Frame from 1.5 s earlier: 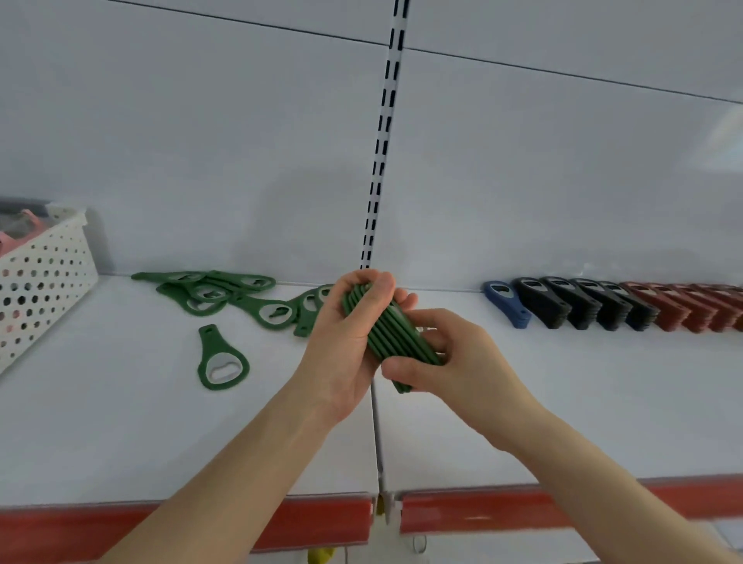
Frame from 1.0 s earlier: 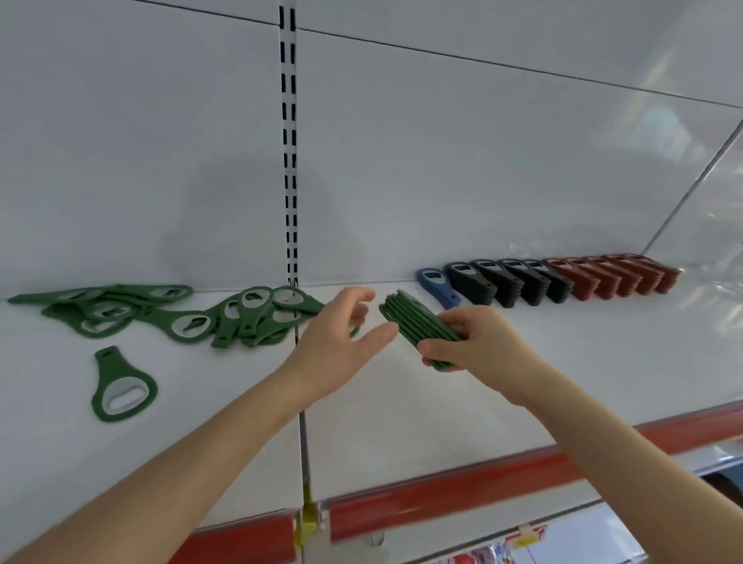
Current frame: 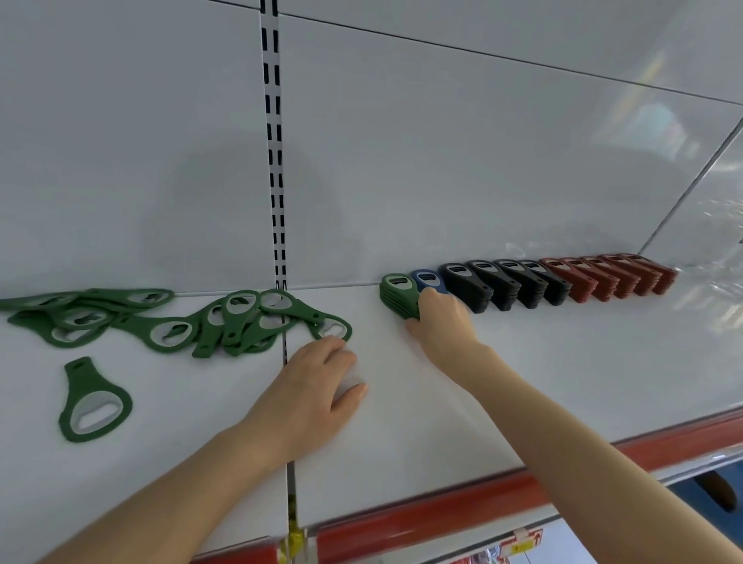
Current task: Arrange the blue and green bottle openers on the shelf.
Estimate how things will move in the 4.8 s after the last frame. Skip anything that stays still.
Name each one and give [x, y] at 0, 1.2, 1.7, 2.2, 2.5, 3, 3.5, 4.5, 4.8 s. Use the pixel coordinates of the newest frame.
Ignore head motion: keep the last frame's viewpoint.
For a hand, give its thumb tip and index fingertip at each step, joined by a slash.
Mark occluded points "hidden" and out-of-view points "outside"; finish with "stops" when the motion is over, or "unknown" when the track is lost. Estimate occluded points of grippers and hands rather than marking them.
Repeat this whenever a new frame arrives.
left hand: [365, 388]/[366, 341] [363, 389]/[365, 341] [364, 388]/[363, 341] [365, 388]/[364, 339] [363, 389]/[364, 340] [365, 387]/[365, 342] [374, 383]/[365, 341] [372, 374]/[365, 343] [348, 360]/[344, 340]
right hand: [423, 315]/[429, 315] [416, 294]/[438, 307] [407, 314]/[425, 311] [412, 310]/[429, 311] [417, 301]/[433, 312] [414, 296]/[430, 304] [411, 301]/[424, 303] [412, 296]/[436, 314] [391, 271]/[395, 282]

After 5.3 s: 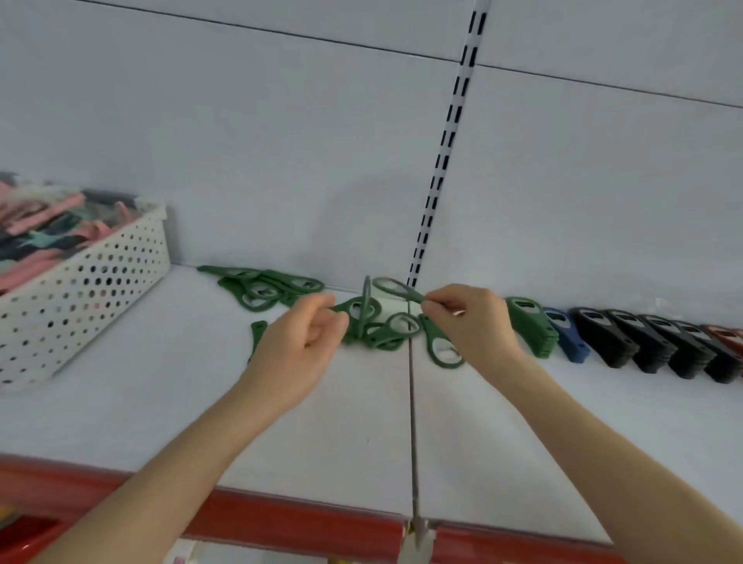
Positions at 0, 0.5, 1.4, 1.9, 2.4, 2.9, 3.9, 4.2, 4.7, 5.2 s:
stack of green bottle openers: hidden hidden [248, 336] [260, 345] [302, 354] [314, 362] [309, 384] [300, 374] [293, 368] [294, 379]
green bottle opener: [257, 336] [266, 353] hidden hidden hidden hidden hidden hidden hidden hidden
green bottle opener: [401, 291] [178, 316] hidden hidden hidden hidden hidden hidden hidden hidden
green bottle opener: [440, 343] [440, 343] [440, 343] [440, 343] [440, 343] [431, 333] [407, 307] [304, 356] hidden hidden
green bottle opener: hidden hidden [323, 301] [359, 294] hidden hidden hidden hidden hidden hidden
green bottle opener: hidden hidden hidden [369, 332] [369, 332] [369, 332] [369, 332] [369, 332] [373, 341] [338, 304]
left hand: [349, 307]/[341, 289] [180, 303]/[187, 283] [237, 295]/[258, 275] [245, 293]/[267, 280] [275, 296]/[293, 281] [288, 303]/[302, 288] [285, 312]/[304, 328] [304, 333]/[296, 323] [276, 317]/[278, 312] [270, 307]/[295, 322]
right hand: [430, 301]/[423, 303] [251, 322]/[275, 321] [305, 324]/[312, 335] [375, 319]/[384, 328] [324, 349]/[327, 366] [412, 332]/[405, 341] [400, 293]/[397, 287] [347, 347]/[321, 335] [373, 350]/[384, 336] [353, 299]/[346, 310]

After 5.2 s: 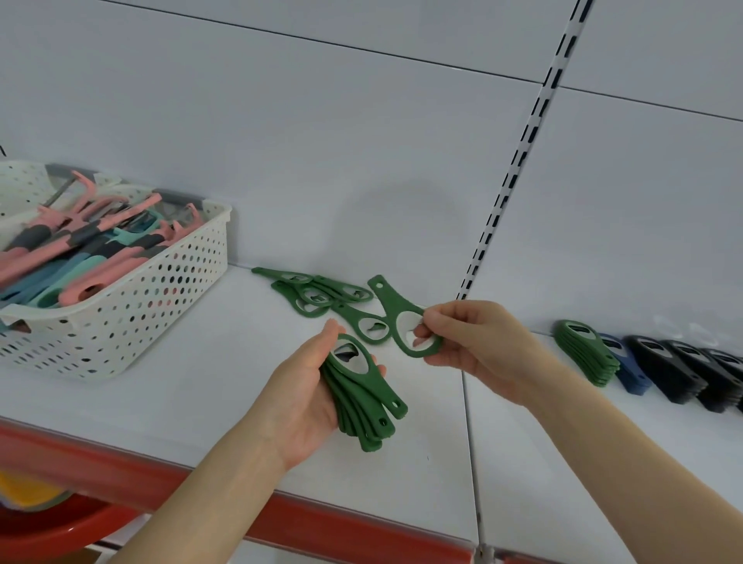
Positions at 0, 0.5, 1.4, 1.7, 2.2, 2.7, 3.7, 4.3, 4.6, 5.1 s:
stack of green bottle openers: [361, 391] [365, 400] [347, 342] [354, 378] [363, 373] [365, 371] [382, 340] [395, 344] [419, 348] [545, 360]
green bottle opener: [405, 319] [352, 353] hidden hidden hidden hidden hidden hidden hidden hidden
left hand: [341, 317]/[364, 334] [369, 345]/[386, 333] [350, 311]/[330, 291] [357, 390]/[347, 357] [350, 371]/[353, 329] [348, 364]/[336, 311] [358, 283]/[375, 270] [375, 288]/[390, 285] [398, 293]/[414, 290] [438, 399]/[424, 384]
right hand: [421, 316]/[416, 326] [381, 326]/[370, 321] [348, 369]/[351, 376] [373, 390]/[363, 345] [371, 388]/[371, 338] [373, 390]/[366, 348] [411, 347]/[378, 353] [391, 365]/[401, 375] [407, 376]/[417, 386] [549, 383]/[568, 396]

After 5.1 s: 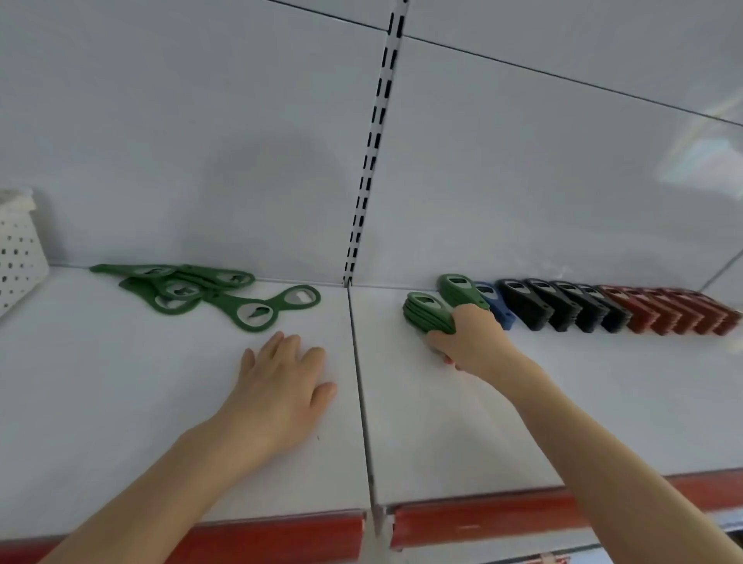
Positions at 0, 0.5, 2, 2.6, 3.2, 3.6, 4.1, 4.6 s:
stack of green bottle openers: [430, 315] [429, 308] [433, 297] stops
left hand: [331, 374]/[318, 362] [329, 386]/[328, 345] [368, 349]/[348, 343] [415, 297]/[423, 286] [416, 301]/[421, 287] [411, 305]/[413, 300] [400, 311]/[399, 313] [307, 318]/[297, 313]
right hand: [436, 336]/[450, 345] [432, 326]/[454, 329] [444, 318]/[465, 327] [445, 315]/[460, 321] [451, 316]/[464, 323] [449, 302]/[470, 325] [450, 305]/[471, 326] [343, 313]/[344, 301]

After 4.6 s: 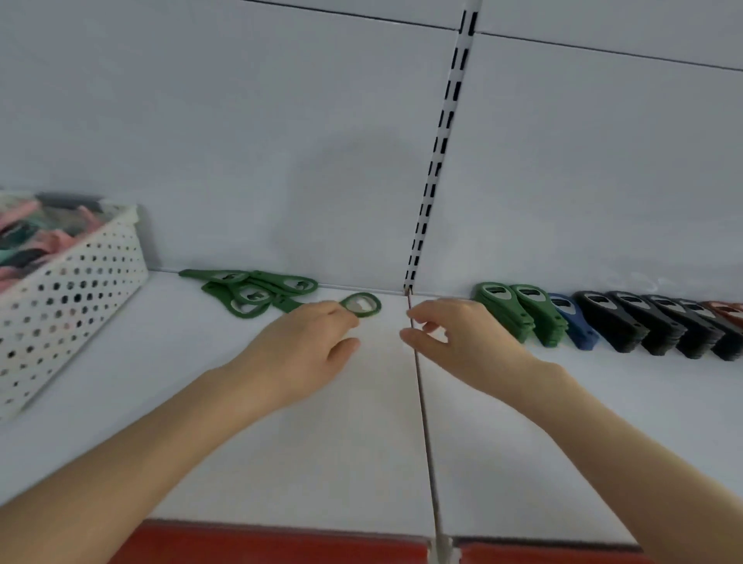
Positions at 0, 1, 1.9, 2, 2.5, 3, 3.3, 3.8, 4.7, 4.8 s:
stack of green bottle openers: hidden hidden hidden hidden [140, 359] [133, 389] [136, 363] [156, 348] [147, 349] [139, 346]
green bottle opener: [287, 305] [291, 329] [187, 347] [199, 360] hidden hidden hidden hidden hidden hidden
green bottle opener: [358, 306] [343, 308] [258, 326] [223, 344] hidden hidden hidden hidden hidden hidden
green bottle opener: [287, 283] [287, 283] [287, 283] [282, 283] [256, 282] [191, 350] hidden hidden hidden hidden
left hand: [364, 330]/[354, 322] [287, 342]/[304, 330] [193, 311]/[209, 315] [189, 310]/[228, 319] [147, 327]/[171, 317] [136, 325]/[194, 338] [146, 355]/[174, 320] [144, 285]/[201, 293] [143, 284]/[198, 294] [156, 314]/[191, 296]
right hand: [400, 325]/[400, 312] [351, 296]/[358, 293] [286, 286]/[281, 280] [241, 294]/[234, 287] [242, 293]/[253, 305] [159, 305]/[176, 319] [279, 297]/[289, 292] [198, 308]/[188, 305] [187, 304]/[175, 300] [198, 289]/[181, 282]

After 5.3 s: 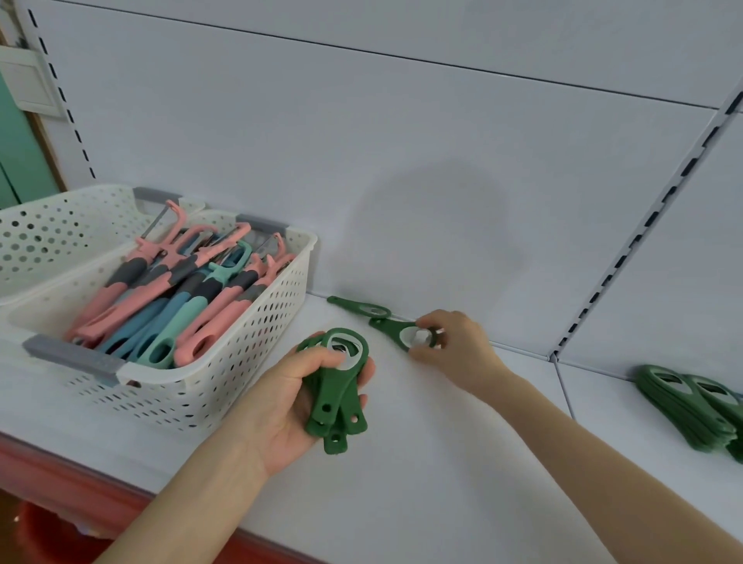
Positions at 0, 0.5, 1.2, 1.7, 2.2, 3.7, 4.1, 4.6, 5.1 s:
stack of green bottle openers: [337, 390] [339, 403] [329, 385] [352, 401] [370, 358] [403, 399] [404, 397] [409, 397] [394, 380]
green bottle opener: [403, 333] [362, 383] hidden hidden hidden hidden hidden hidden hidden
green bottle opener: [360, 307] [360, 307] [375, 298] [368, 381] hidden hidden hidden hidden hidden
left hand: [353, 359]/[353, 337] [366, 359]/[375, 352] [331, 336]/[340, 331] [390, 384]/[387, 340] [399, 356]/[374, 317] [392, 395]/[378, 334] [392, 393]/[366, 328] [395, 394]/[370, 329] [390, 367]/[383, 327]
right hand: [414, 343]/[413, 329] [358, 331]/[352, 321] [401, 290]/[386, 298] [369, 323]/[370, 321] [365, 388]/[357, 373] [412, 421]/[417, 381] [419, 417]/[416, 367] [419, 419]/[412, 376] [429, 411]/[418, 385]

